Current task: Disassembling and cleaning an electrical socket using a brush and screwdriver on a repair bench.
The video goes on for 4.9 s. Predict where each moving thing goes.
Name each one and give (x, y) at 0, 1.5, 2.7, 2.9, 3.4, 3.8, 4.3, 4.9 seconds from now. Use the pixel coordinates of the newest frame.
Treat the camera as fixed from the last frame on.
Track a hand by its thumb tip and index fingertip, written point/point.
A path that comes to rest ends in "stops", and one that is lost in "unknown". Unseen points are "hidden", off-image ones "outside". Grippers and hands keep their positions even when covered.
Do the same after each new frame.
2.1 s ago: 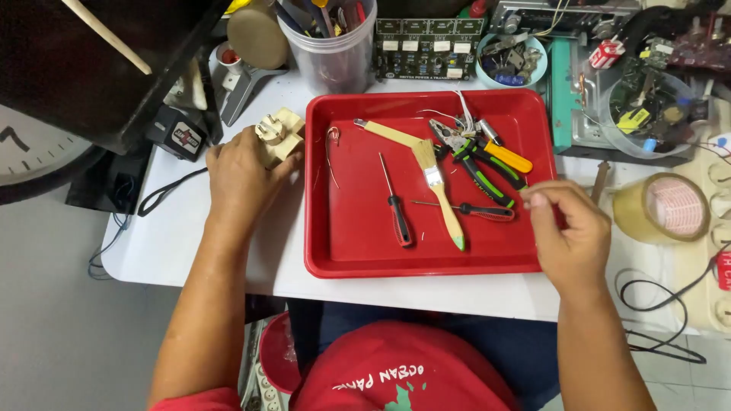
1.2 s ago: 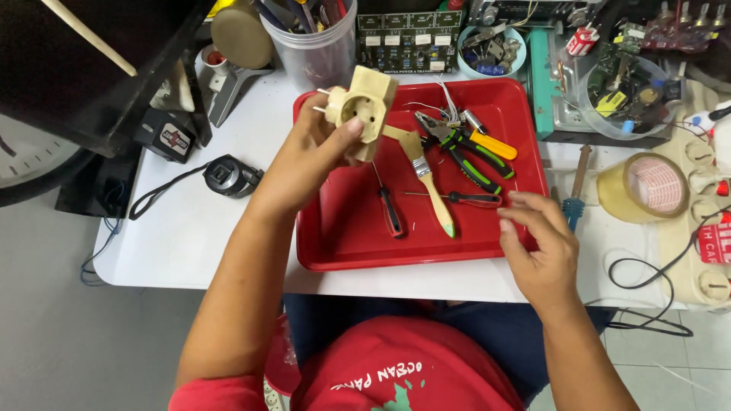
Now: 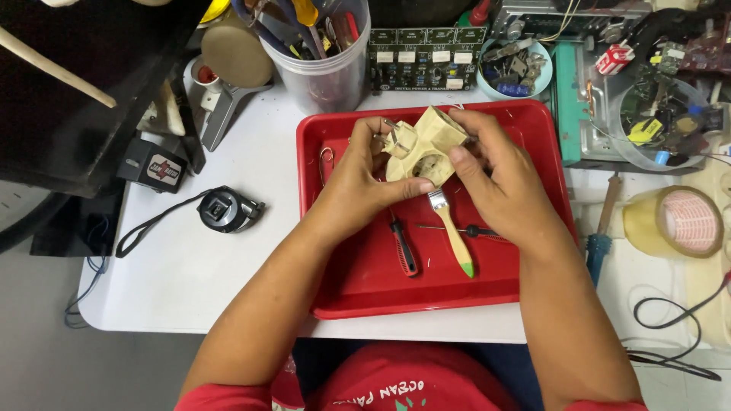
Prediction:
cream multi-socket plug adapter: (425, 151) (435, 161) (434, 165) (409, 137) (404, 135) (407, 140) (400, 137) (390, 121)
wooden paintbrush with green tip: (447, 220) (447, 220) (447, 220) (447, 220) (457, 211) (522, 180) (605, 121) (586, 113)
left hand: (428, 186)/(394, 138) (438, 199)/(424, 135) (428, 193)/(420, 125) (412, 169)/(387, 119) (405, 163)/(376, 117) (401, 167)/(383, 122) (411, 167)/(384, 120) (398, 149)/(368, 111)
right hand: (452, 150)/(449, 113) (446, 195)/(455, 121) (462, 174)/(456, 135) (472, 185)/(481, 168) (459, 228)/(476, 228) (534, 222)/(539, 190) (698, 139)/(649, 141) (634, 98)/(616, 109)

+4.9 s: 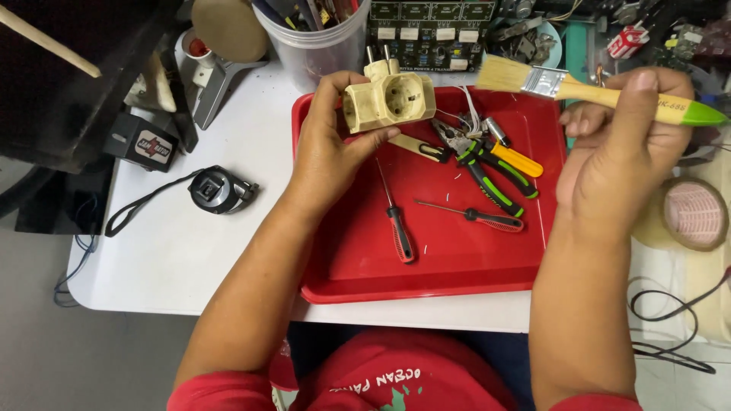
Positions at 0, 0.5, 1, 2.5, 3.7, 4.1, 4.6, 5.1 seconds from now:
cream multi-socket plug adapter: (388, 99) (399, 111) (399, 115) (403, 119) (413, 124) (411, 127) (411, 125) (404, 111)
wooden paintbrush with green tip: (594, 95) (562, 98) (562, 114) (534, 121) (493, 178) (512, 165) (526, 149) (558, 135)
left hand: (396, 130)/(366, 89) (401, 145)/(378, 99) (404, 145)/(384, 101) (402, 148)/(388, 109) (396, 151)/(391, 112) (400, 155)/(396, 116) (403, 153)/(392, 111) (401, 131)/(378, 119)
right hand: (647, 79)/(626, 92) (572, 98)/(573, 95) (611, 108)/(579, 113) (554, 114)/(538, 115) (487, 192)/(481, 173) (512, 161)/(509, 155) (527, 144)/(515, 141) (579, 147)/(569, 129)

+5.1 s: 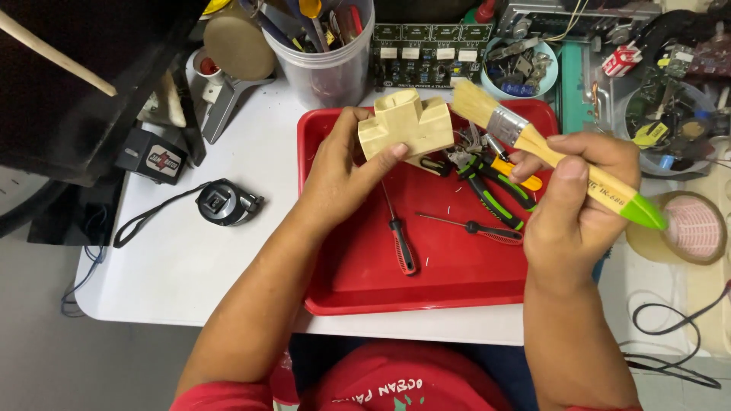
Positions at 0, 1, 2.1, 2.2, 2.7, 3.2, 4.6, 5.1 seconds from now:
cream multi-socket plug adapter: (405, 127) (403, 138) (398, 145) (397, 145) (393, 146) (396, 140) (409, 154) (411, 156)
wooden paintbrush with green tip: (551, 154) (512, 179) (494, 158) (492, 194) (534, 166) (525, 161) (478, 192) (487, 175)
left hand: (402, 146)/(380, 134) (419, 174)/(383, 133) (404, 169)/(392, 125) (402, 170)/(390, 126) (397, 180)/(384, 131) (394, 166)/(388, 129) (411, 185)/(405, 136) (413, 186)/(408, 141)
right hand: (573, 163)/(564, 146) (526, 173)/(507, 170) (510, 160)/(488, 153) (497, 171)/(475, 188) (575, 148)/(541, 154) (536, 161)/(526, 151) (471, 198)/(461, 185) (493, 172)/(479, 164)

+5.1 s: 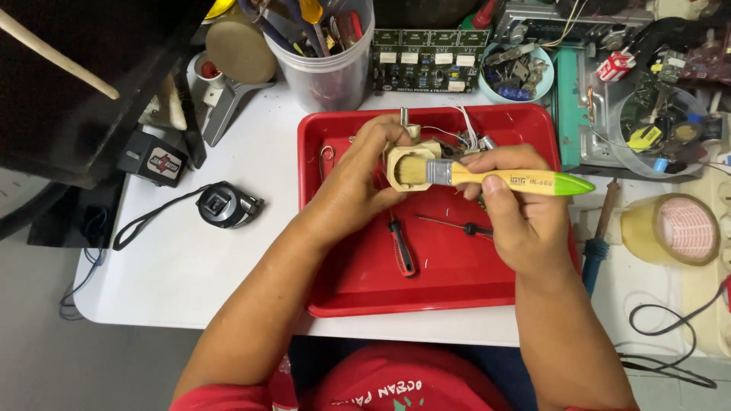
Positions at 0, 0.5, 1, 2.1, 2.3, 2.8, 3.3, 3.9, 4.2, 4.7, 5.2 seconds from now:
wooden paintbrush with green tip: (485, 178) (534, 183) (480, 200) (458, 192) (463, 182) (536, 150) (486, 180) (508, 186) (499, 182) (484, 182) (484, 187)
left hand: (413, 189)/(408, 144) (409, 183)/(407, 145) (404, 184)/(409, 138) (389, 185)/(406, 138) (390, 186)/(406, 138) (404, 176)/(403, 134) (409, 172)/(403, 137) (398, 177)/(398, 131) (401, 180)/(404, 134) stops
right hand: (492, 175)/(478, 167) (542, 178)/(525, 170) (464, 195)/(460, 191) (447, 192)/(444, 188) (454, 182)/(450, 176) (540, 157)/(547, 144) (481, 182)/(480, 176) (509, 181)/(503, 178) (502, 177)/(496, 173) (484, 174)/(479, 175) (483, 180)/(474, 180)

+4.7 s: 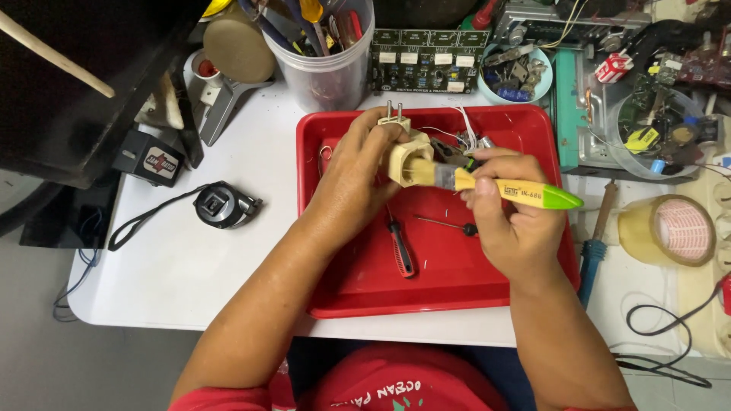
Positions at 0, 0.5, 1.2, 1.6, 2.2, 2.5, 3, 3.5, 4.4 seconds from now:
wooden paintbrush with green tip: (485, 184) (485, 189) (490, 181) (488, 177) (556, 159) (548, 166) (489, 200) (476, 211) (478, 195)
right hand: (485, 176)/(480, 177) (484, 181)/(475, 182) (489, 178)/(480, 174) (492, 172)/(482, 171) (587, 165)/(563, 154) (552, 172)/(555, 159) (480, 200)/(477, 190) (461, 204)/(459, 201) (469, 190)/(459, 187)

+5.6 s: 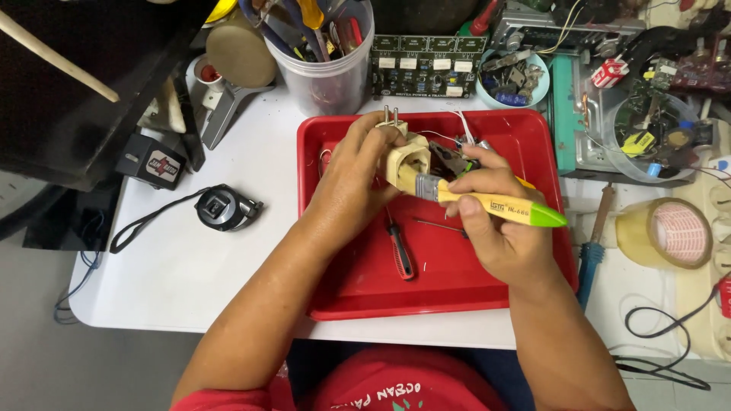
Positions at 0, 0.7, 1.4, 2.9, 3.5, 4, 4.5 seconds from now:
wooden paintbrush with green tip: (474, 199) (484, 184) (561, 147) (489, 211) (472, 208) (474, 216) (466, 206)
right hand: (464, 195)/(454, 192) (477, 183)/(469, 181) (556, 162)/(566, 142) (469, 209)/(470, 192) (454, 206)/(451, 192) (453, 215)/(451, 204) (445, 210)/(448, 200)

